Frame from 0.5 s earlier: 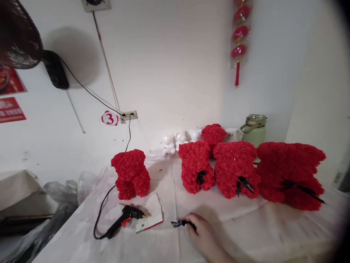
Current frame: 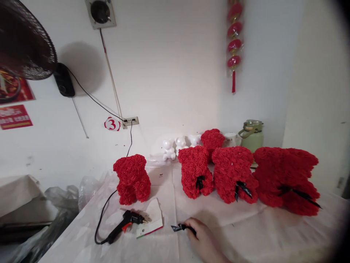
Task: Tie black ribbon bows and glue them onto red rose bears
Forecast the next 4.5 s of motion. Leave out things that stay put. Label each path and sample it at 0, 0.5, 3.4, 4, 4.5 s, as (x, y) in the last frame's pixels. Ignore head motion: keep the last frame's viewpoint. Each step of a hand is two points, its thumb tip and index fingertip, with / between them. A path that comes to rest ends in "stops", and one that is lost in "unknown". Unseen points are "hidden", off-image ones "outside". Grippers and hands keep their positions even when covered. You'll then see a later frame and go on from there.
black ribbon bow: (182, 227) (185, 229) hidden (208, 221) (202, 218)
red rose bear: (132, 179) (132, 179) (183, 244) (183, 242) (175, 246)

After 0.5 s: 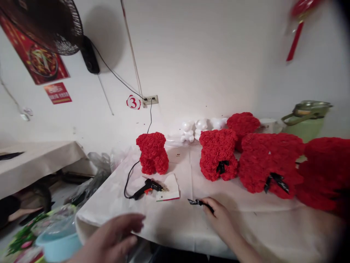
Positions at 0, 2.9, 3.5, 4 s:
black ribbon bow: (200, 202) hidden (226, 201) (219, 197)
red rose bear: (153, 153) (201, 216) (200, 214) (194, 216)

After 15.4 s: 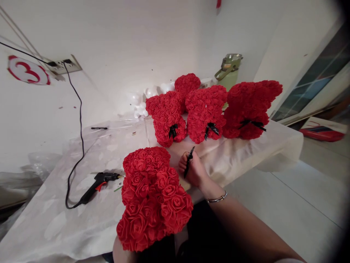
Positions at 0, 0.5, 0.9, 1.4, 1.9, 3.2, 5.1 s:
black ribbon bow: (189, 159) (187, 162) (186, 164) (187, 163) (191, 164) (189, 162) (178, 158)
right hand: (190, 147)/(187, 162) (184, 154)/(186, 162) (183, 156)/(185, 159) (180, 156)/(181, 157) (193, 147)/(184, 158) (187, 158)/(182, 156) (182, 157)/(183, 156)

